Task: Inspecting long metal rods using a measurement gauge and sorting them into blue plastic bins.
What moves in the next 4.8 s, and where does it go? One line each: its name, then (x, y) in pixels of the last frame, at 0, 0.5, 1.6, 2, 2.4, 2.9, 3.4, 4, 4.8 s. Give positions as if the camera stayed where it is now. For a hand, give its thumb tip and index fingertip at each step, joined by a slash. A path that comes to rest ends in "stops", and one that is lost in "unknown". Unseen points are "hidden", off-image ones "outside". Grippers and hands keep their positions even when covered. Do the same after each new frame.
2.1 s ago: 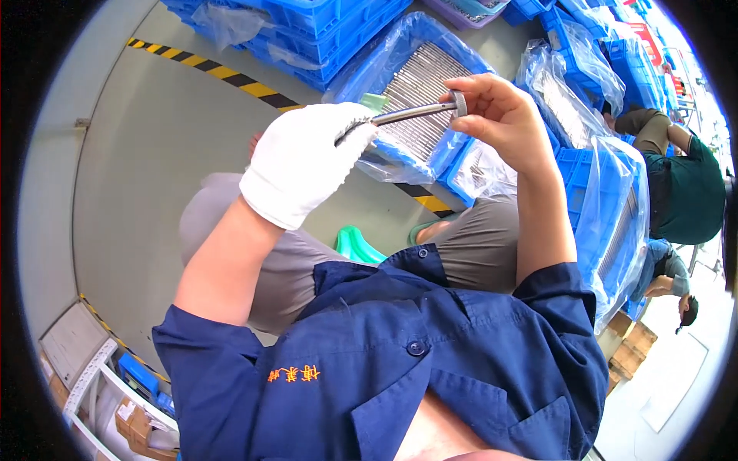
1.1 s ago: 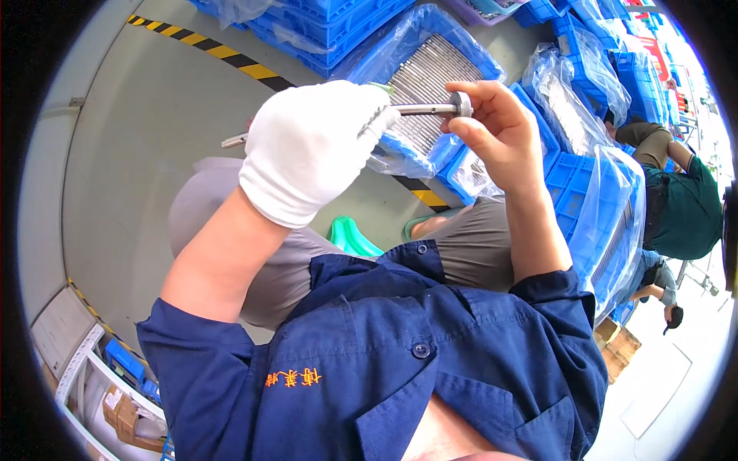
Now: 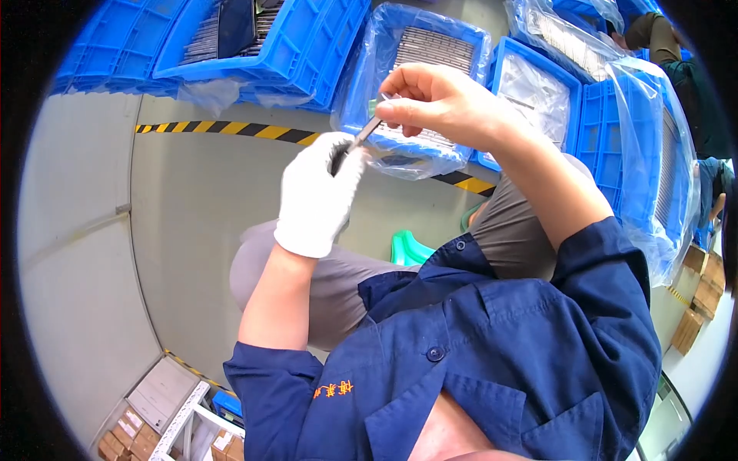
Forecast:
long steel rod: (360, 137) (340, 141) (359, 107) (345, 105) (331, 123) (251, 127) (248, 143) (250, 202) (269, 185)
round metal ring gauge: (386, 104) (437, 46) (517, 133) (499, 130) (499, 130) hidden hidden hidden hidden
dark gray sanding block: hidden hidden hidden hidden outside outside (285, 10) (362, 150) (333, 152)
left hand: (360, 153)/(357, 148) (339, 152)/(339, 153) (362, 116)/(359, 113) (344, 114)/(355, 117) (328, 131)/(342, 134) (247, 136)/(265, 117) (252, 147)/(260, 137) (253, 209)/(278, 197) (271, 195)/(288, 185)
right hand: (379, 109)/(381, 107) (458, 60)/(448, 33) (515, 142)/(520, 133) (514, 77)/(512, 71) (333, 74)/(330, 74) outside outside (395, 132)/(377, 109) (376, 132)/(350, 111)

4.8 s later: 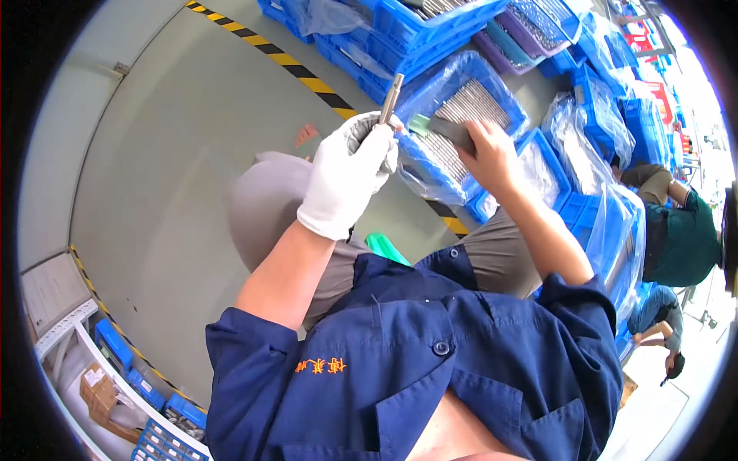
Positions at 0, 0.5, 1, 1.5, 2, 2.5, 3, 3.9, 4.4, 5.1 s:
long steel rod: (384, 120) (397, 126) (392, 123) (401, 124) (399, 124) (394, 115) (398, 121) (393, 116) (386, 107) (400, 123)
dark gray sanding block: (453, 133) (410, 95) (406, 90) (439, 84) (471, 99) (457, 132) (447, 124) (420, 97) (423, 92) (409, 95)
left hand: (382, 128)/(399, 131) (397, 133)/(409, 136) (393, 130)/(403, 132) (396, 128)/(413, 133) (396, 128)/(414, 132) (394, 126)/(413, 128) (391, 123)/(402, 120) (400, 124)/(400, 119) (387, 115)/(401, 116) (401, 131)/(409, 130)
right hand: (460, 140)/(460, 114) (429, 118)/(437, 78) (430, 119)/(437, 84) (443, 112)/(462, 78) (464, 118)/(485, 96) (457, 135)/(468, 119) (454, 138)/(460, 114) (439, 125)/(442, 96) (434, 128)/(446, 98) (431, 119)/(443, 84)

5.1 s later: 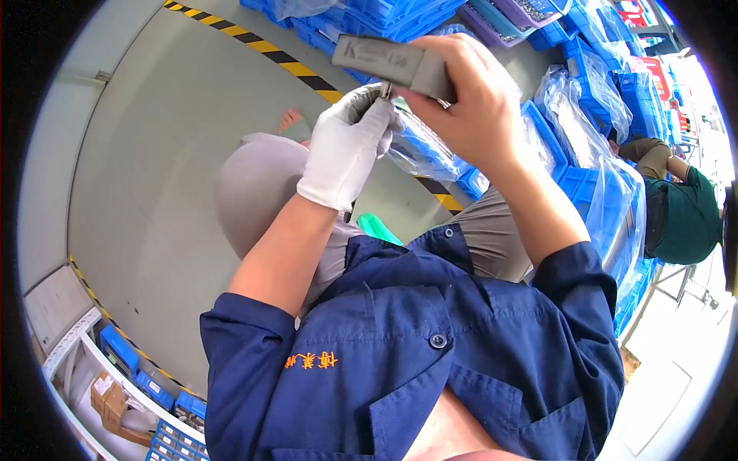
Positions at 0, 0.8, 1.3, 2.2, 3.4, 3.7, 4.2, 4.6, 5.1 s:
long steel rod: (385, 95) (360, 143) (414, 168) (418, 158) (518, 162) (555, 181) (535, 171) (536, 162) (533, 152)
round metal ring gauge: hidden hidden (499, 180) (499, 180) (585, 170) (608, 206) (566, 185) (560, 174) (573, 183)
dark gray sanding block: (394, 66) (436, 132) outside stops
left hand: (387, 103)/(395, 102) (361, 109)/(377, 97) (420, 193)/(436, 176) (420, 177)/(418, 156) (512, 164)/(510, 161) (541, 174)/(532, 172) (532, 172)/(523, 169) (529, 159)/(529, 152) (531, 150)/(524, 144)
right hand: (418, 89)/(429, 51) (441, 133)/(452, 114) outside (501, 194)/(505, 188) (576, 181)/(575, 155) (597, 211)/(595, 177) (554, 195)/(560, 172) (556, 178)/(553, 164) (561, 186)/(563, 175)

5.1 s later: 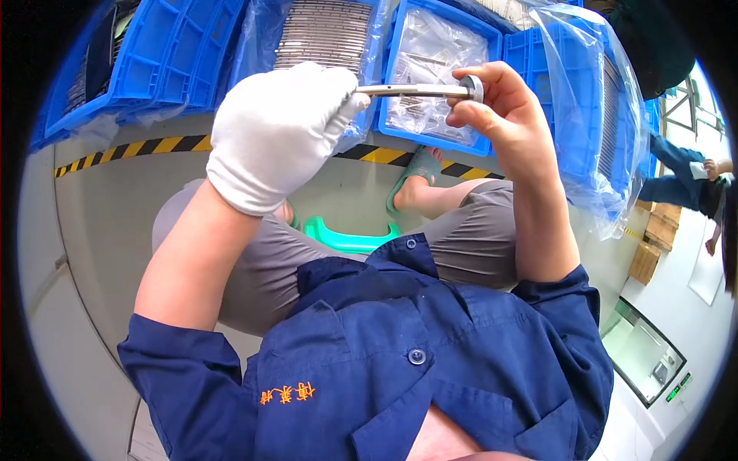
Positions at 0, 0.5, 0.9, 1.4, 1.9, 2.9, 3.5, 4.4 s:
long steel rod: (371, 90) (360, 120) (360, 94) (357, 116) (376, 113) (361, 90) (377, 117) (369, 126)
round metal ring gauge: (473, 90) (446, 113) (468, 110) (481, 103) (475, 108) (465, 97) (460, 95) (443, 64)
left hand: (358, 95)/(341, 95) (341, 130)/(337, 127) (331, 99)/(331, 76) (293, 127)/(285, 135) (357, 126)/(341, 126) (346, 97)/(343, 81) (357, 130)/(348, 135) (368, 139)/(368, 150)
right hand: (456, 104)/(456, 79) (435, 138)/(439, 92) (441, 128)/(447, 82) (460, 126)/(450, 74) (460, 132)/(460, 86) (455, 106)/(447, 89) (443, 117)/(437, 78) (441, 81)/(414, 65)

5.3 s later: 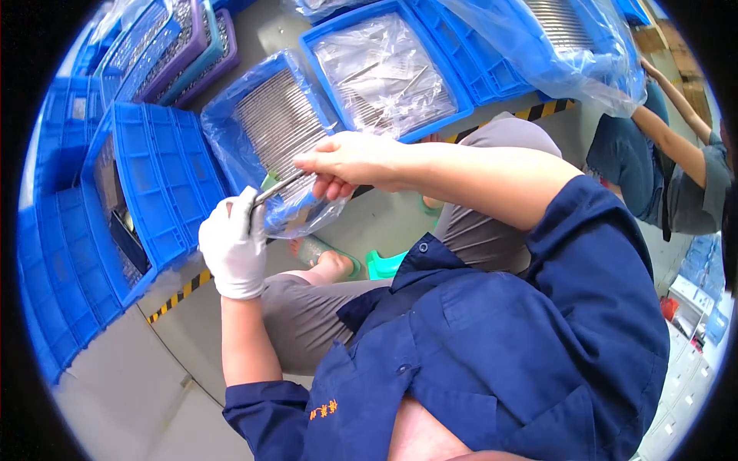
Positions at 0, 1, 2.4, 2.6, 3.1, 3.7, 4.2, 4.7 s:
long steel rod: (271, 191) (237, 210) (223, 234) (217, 241) (229, 239) (237, 222) (249, 240) (264, 241)
round metal ring gauge: hidden (285, 156) (297, 151) (296, 156) (298, 172) (294, 157) (294, 161) (298, 166)
left hand: (258, 207)/(251, 191) (226, 223)/(222, 232) (222, 260)/(211, 262) (216, 269)/(200, 267) (217, 259)/(205, 256) (227, 241)/(218, 232) (244, 261)/(244, 259) (257, 260)/(264, 260)
right hand: (294, 162)/(309, 180) (293, 183)/(269, 146) (306, 176)/(265, 150) (302, 184)/(263, 152) (292, 189)/(294, 191) (300, 153)/(285, 145) (302, 182)/(268, 156) (306, 188)/(279, 165)

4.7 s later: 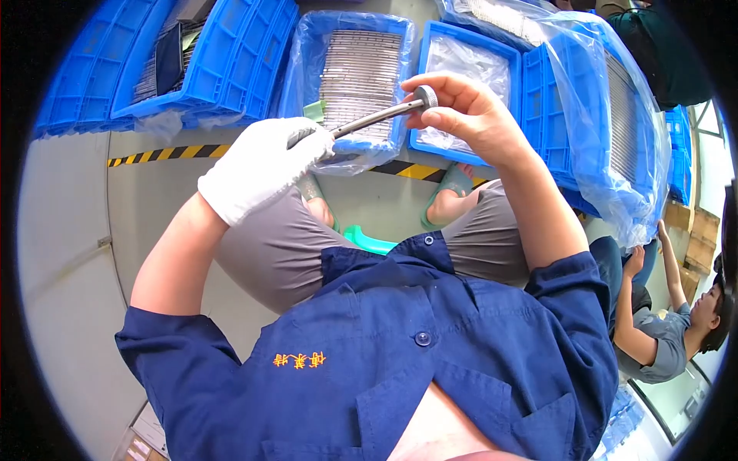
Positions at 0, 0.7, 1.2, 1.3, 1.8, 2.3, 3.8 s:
long steel rod: (344, 130) (342, 126) (335, 133) (334, 130) (326, 104) (327, 117) (330, 114)
round metal ring gauge: (426, 99) (422, 110) (411, 124) (412, 122) (419, 110) (418, 96) (415, 110)
left hand: (326, 140)/(319, 149) (323, 140)/(315, 136) (322, 142)/(311, 136) (323, 141)/(312, 136) (311, 111)/(294, 103) (309, 130)/(302, 129) (314, 121)/(299, 116)
right hand: (423, 118)/(405, 88) (417, 133)/(401, 95) (399, 146)/(394, 114) (398, 144)/(392, 111) (425, 95)/(401, 117) (412, 118)/(396, 79) (402, 117)/(395, 124)

